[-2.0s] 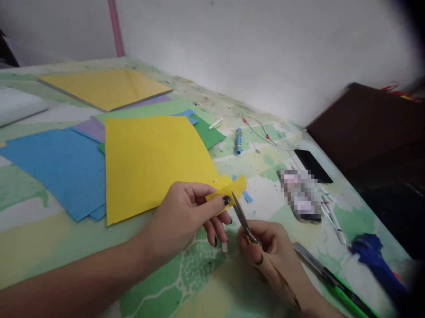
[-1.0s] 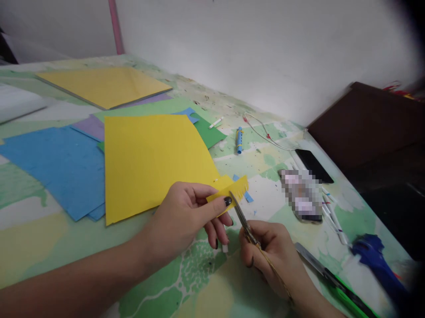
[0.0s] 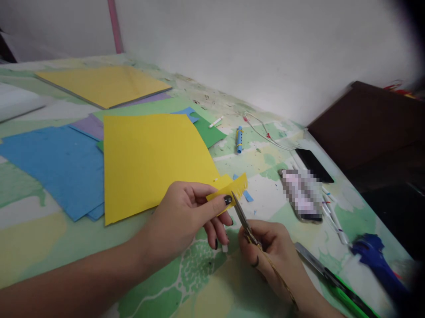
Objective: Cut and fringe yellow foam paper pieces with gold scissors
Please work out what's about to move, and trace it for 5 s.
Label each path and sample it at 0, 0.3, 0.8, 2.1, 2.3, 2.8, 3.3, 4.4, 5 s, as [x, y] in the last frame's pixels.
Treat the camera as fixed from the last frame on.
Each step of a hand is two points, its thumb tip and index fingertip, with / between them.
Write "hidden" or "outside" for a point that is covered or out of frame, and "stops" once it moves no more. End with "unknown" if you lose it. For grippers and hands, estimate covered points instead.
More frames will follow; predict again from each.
right hand: [232, 247]/[253, 260] [227, 248]/[252, 260] [229, 248]/[252, 259] [242, 247]/[250, 258] [238, 248]/[252, 259] [228, 246]/[252, 260] [232, 246]/[251, 258] [227, 246]/[251, 260] [228, 245]/[249, 259]

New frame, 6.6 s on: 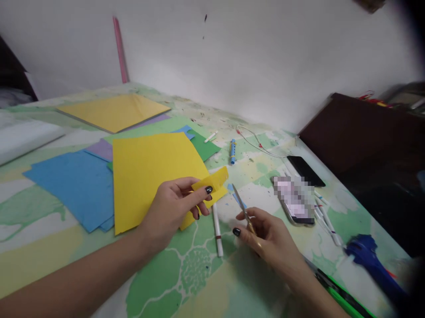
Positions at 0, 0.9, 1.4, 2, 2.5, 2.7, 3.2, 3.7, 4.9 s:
gold scissors: [248, 220] [259, 242] [259, 242] [259, 242] [259, 242] [257, 226] [254, 217] [257, 214] [249, 233]
short fringed yellow foam strip: [211, 183] [219, 206] [225, 213] [225, 209] [225, 203] [221, 197] [221, 196] [217, 184] [222, 185]
left hand: [212, 189]/[212, 194] [222, 212]/[214, 213] [228, 213]/[223, 206] [226, 211]/[222, 201] [224, 203]/[218, 203] [221, 198]/[213, 200] [218, 192]/[210, 198] [218, 192]/[210, 196] [222, 195]/[216, 203]
right hand: [235, 228]/[237, 223] [228, 211]/[226, 195] [232, 215]/[231, 203] [239, 209]/[236, 200] [242, 202]/[236, 198] [247, 211]/[244, 212] [247, 218]/[250, 212] [247, 211]/[250, 201] [223, 238]/[243, 244]

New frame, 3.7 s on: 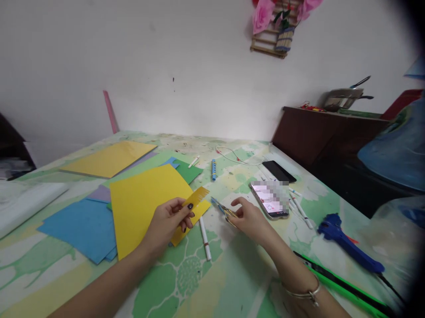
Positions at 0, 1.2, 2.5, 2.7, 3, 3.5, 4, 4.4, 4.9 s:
gold scissors: [228, 215] [214, 225] [210, 230] stops
right hand: [228, 217]/[231, 208] [204, 238]/[222, 241] [197, 241]/[213, 247] stops

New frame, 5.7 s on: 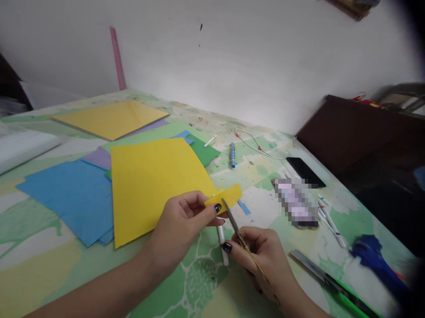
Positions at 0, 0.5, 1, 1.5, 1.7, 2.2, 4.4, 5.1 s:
gold scissors: [244, 243] [245, 245] [245, 245] [245, 245] [245, 244] [246, 244] [281, 277] [268, 261]
short fringed yellow foam strip: [223, 199] [223, 200] [223, 200] [223, 200] [223, 200] [222, 200] [214, 241] [214, 241]
long plain yellow foam strip: hidden hidden hidden hidden hidden hidden [203, 223] [217, 217]
left hand: [225, 204]/[220, 211] [225, 206]/[222, 212] [225, 206]/[221, 212] [224, 205]/[222, 212] [224, 207]/[221, 214] [224, 205]/[221, 213] [197, 227]/[189, 219] [200, 222]/[202, 211]
right hand: [220, 247]/[238, 258] [222, 247]/[240, 259] [221, 247]/[239, 260] [222, 246]/[241, 261] [223, 244]/[243, 261] [222, 250]/[240, 261] [297, 304]/[291, 281] [281, 276]/[267, 238]

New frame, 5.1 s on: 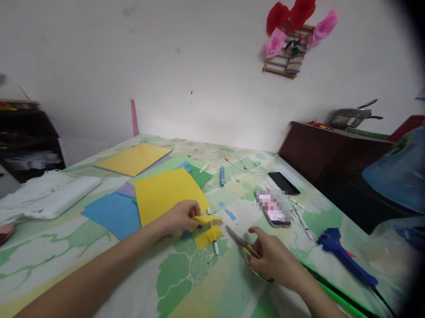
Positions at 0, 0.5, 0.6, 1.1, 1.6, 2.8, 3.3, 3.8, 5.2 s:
gold scissors: [247, 249] [244, 216] [241, 222] [239, 232] [242, 225] [240, 224] [242, 222] [244, 221] [236, 237]
short fringed yellow foam strip: [208, 237] [208, 237] [208, 237] [208, 237] [208, 237] [217, 231] [219, 228] [217, 221] [211, 209]
long plain yellow foam strip: [207, 218] [206, 188] [212, 190] [221, 202] [200, 199] stops
left hand: [197, 224]/[198, 216] [209, 196]/[207, 193] [209, 199]/[209, 197] [215, 213]/[216, 217] [200, 208]/[194, 201] [220, 228]/[219, 235] [218, 227]/[218, 233] [217, 222]/[216, 224] [210, 207]/[215, 217]
right hand: [255, 257]/[246, 234] [237, 209]/[241, 223] [233, 215]/[239, 230] [227, 230]/[234, 237] [230, 219]/[234, 231] [227, 225]/[229, 228] [230, 220]/[231, 225] [232, 218]/[232, 225] [224, 241]/[237, 247]

